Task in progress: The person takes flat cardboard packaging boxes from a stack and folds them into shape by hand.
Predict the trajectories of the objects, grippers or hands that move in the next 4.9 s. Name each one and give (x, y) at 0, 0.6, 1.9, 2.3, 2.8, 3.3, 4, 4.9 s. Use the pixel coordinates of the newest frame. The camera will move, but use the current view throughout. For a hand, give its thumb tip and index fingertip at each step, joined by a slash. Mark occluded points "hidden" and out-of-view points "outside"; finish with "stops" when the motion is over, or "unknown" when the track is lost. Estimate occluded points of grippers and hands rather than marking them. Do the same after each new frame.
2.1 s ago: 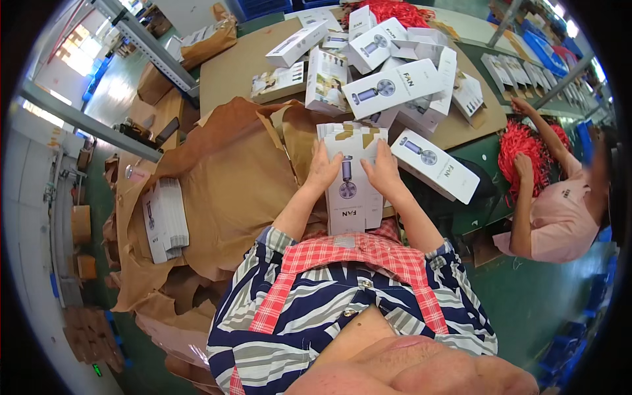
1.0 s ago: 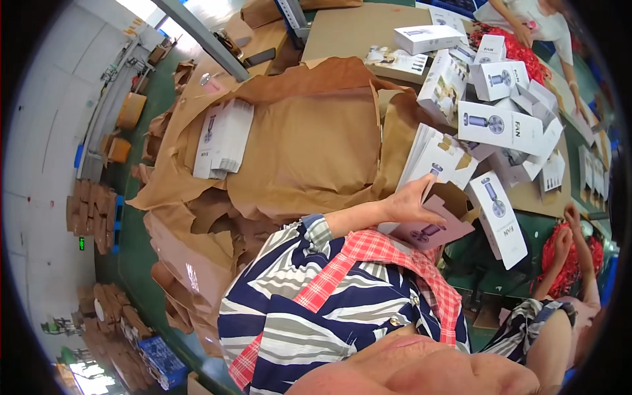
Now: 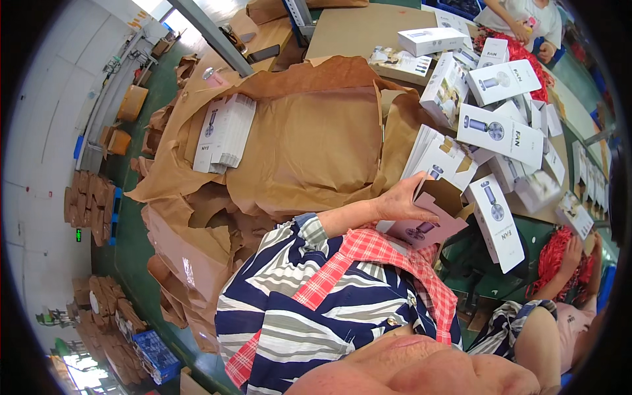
white FAN packaging box: (430, 215) (419, 204) (418, 223) (425, 204) (544, 90) stops
white FAN packaging box: (440, 166) (440, 166) (440, 166) (440, 166) (419, 193) (434, 215) (438, 228) (449, 236)
left hand: (434, 222)/(436, 185) (435, 197)/(433, 170) (429, 199)/(438, 201) (425, 178)/(431, 161) (423, 151)/(409, 130) (415, 198)/(428, 180) (406, 179)/(417, 160) (410, 197)/(415, 196)
right hand: (562, 233)/(567, 224) (469, 194)/(467, 174) (449, 205)/(447, 194) (455, 203)/(466, 173) (443, 165)/(461, 160) (446, 190)/(450, 167) (443, 183)/(440, 165) (428, 199)/(424, 184)

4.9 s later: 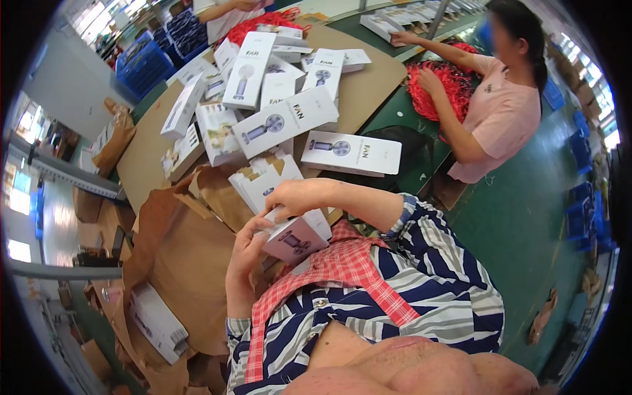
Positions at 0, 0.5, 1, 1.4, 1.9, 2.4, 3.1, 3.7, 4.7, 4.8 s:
white FAN packaging box: (294, 237) (285, 211) (316, 52) stops
white FAN packaging box: (271, 188) (279, 201) (286, 211) (286, 218) (280, 227) (285, 232) (291, 236) (247, 56) hidden hidden
white FAN packaging box: hidden hidden hidden (266, 180) (266, 180) (266, 180) (266, 180) (266, 180) (273, 216) (268, 215)
left hand: (268, 235)/(269, 230) (229, 224)/(228, 217) (249, 195)/(239, 188) (257, 217)/(252, 204) (272, 224)/(252, 204) (254, 224)/(248, 206) (264, 226)/(268, 220) (228, 213)/(228, 204) (273, 198)/(244, 191) (279, 204)/(253, 192)
right hand: (280, 219)/(269, 212) (280, 195)/(263, 168) (273, 181)/(277, 159) (283, 185)/(290, 158) (282, 201)/(265, 174) (275, 197)/(261, 196) (283, 219)/(272, 211) (296, 157)/(297, 143) (293, 179)/(294, 161) (292, 192)/(291, 169)

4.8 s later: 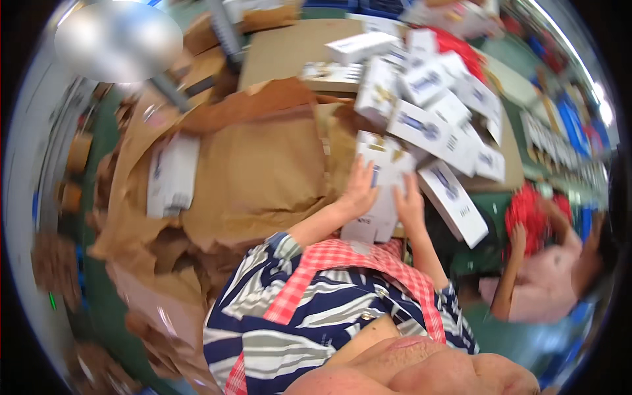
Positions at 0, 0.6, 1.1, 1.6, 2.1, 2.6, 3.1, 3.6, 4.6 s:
white FAN packaging box: (375, 190) (392, 197) (409, 217) (386, 208) (382, 216) (382, 206) (480, 79) hidden hidden
white FAN packaging box: hidden hidden (386, 161) (386, 161) (386, 161) (386, 161) (376, 193) (379, 213) (378, 213)
left hand: (376, 187)/(367, 159) (364, 173)/(360, 157) (374, 210)/(377, 178) (348, 185)/(355, 165) (362, 187)/(367, 184) (357, 168)/(365, 164) (361, 158)/(357, 146) (373, 211)/(383, 184) (368, 187)/(378, 171)
right hand: (395, 188)/(408, 173) (397, 187)/(416, 170) (399, 210)/(392, 175) (392, 180)/(379, 164) (391, 191)/(382, 184) (385, 201)/(382, 169) (393, 176)/(411, 163) (408, 185)/(410, 166) (396, 193)/(389, 179)

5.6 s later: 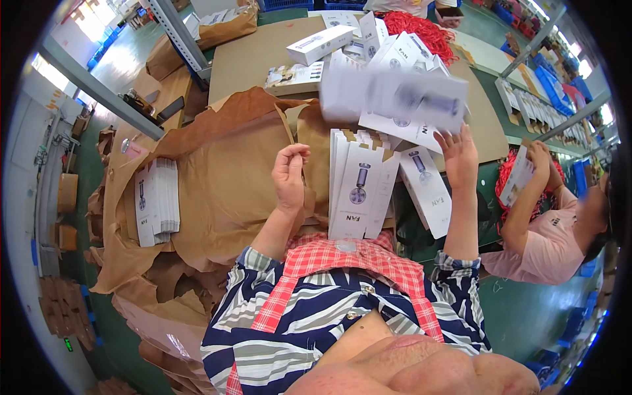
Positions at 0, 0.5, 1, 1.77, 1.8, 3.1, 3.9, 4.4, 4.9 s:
white FAN packaging box: (400, 97) (478, 95) (478, 95) (478, 95) (478, 95) hidden hidden hidden hidden
white FAN packaging box: (363, 191) (358, 187) (355, 210) (361, 209) (361, 211) hidden hidden hidden hidden
white FAN packaging box: hidden hidden (361, 154) (361, 154) (361, 154) (360, 189) (359, 203) (357, 209) (359, 214)
left hand: (298, 156)/(302, 145) (341, 159)/(332, 144) (332, 203)/(338, 171) (338, 185)/(345, 169) (339, 188)/(347, 173) (351, 163)/(332, 139) (351, 185)/(348, 168) (345, 187)/(352, 171) (347, 192)/(354, 189)
right hand: (449, 135)/(444, 117) (372, 160)/(387, 146) (367, 198)/(353, 171) (372, 184)/(361, 168) (373, 183)/(361, 169) (372, 166)/(390, 150) (373, 180)/(369, 161) (377, 183)/(368, 171) (369, 202)/(361, 180)

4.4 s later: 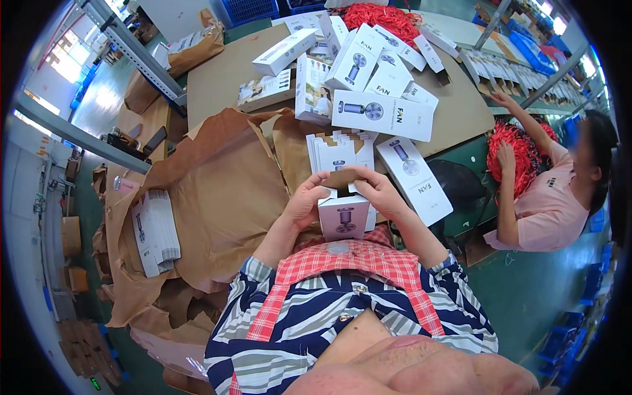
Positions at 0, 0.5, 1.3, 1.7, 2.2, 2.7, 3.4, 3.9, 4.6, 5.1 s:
white FAN packaging box: (342, 156) (342, 156) (343, 189) (337, 207) (345, 206) (347, 210) (345, 213) (358, 37) (369, 39) (369, 39)
white FAN packaging box: hidden hidden hidden (329, 156) (329, 156) (329, 156) (329, 156) (329, 156) (344, 186) (348, 189)
left hand: (327, 191)/(332, 174) (329, 195)/(336, 191) (335, 160)/(315, 146) (344, 195)/(344, 169) (338, 186)/(339, 170) (328, 183)/(339, 159) (338, 192)/(346, 187) (304, 166)/(307, 154) (340, 169)/(321, 145) (332, 176)/(321, 150)
right hand: (357, 181)/(347, 171) (352, 201)/(341, 181) (361, 163)/(372, 146) (369, 172)/(367, 151) (363, 177)/(355, 160) (367, 178)/(357, 168) (359, 199)/(347, 180) (388, 151)/(390, 144) (368, 164)/(382, 146) (379, 151)/(390, 135)

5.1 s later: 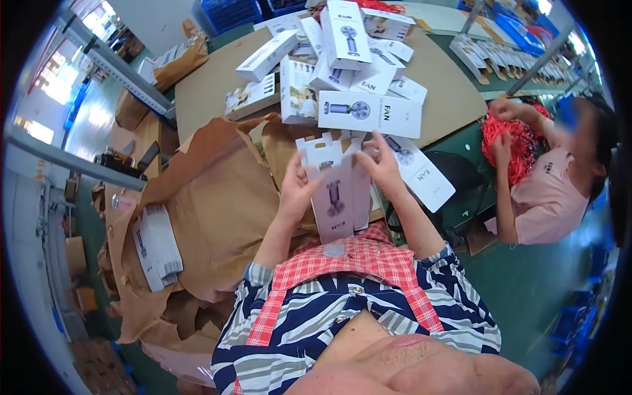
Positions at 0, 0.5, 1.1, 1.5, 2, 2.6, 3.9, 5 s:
white FAN packaging box: (336, 193) (341, 208) (342, 213) (341, 218) (335, 219) (327, 206) hidden hidden
white FAN packaging box: hidden (331, 159) (331, 159) (331, 159) (331, 159) (331, 159) (338, 208) (335, 213)
left hand: (321, 179)/(308, 154) (327, 220)/(319, 177) (313, 195)/(313, 172) (311, 197)/(315, 189) (317, 202)/(320, 198) (296, 182)/(302, 173) (330, 212)/(329, 189) (315, 196)/(318, 178)
right hand: (367, 149)/(377, 131) (355, 201)/(338, 168) (345, 184)/(334, 170) (343, 196)/(328, 187) (346, 199)/(334, 196) (349, 197)/(341, 162) (356, 170)/(351, 156) (344, 187)/(332, 176)

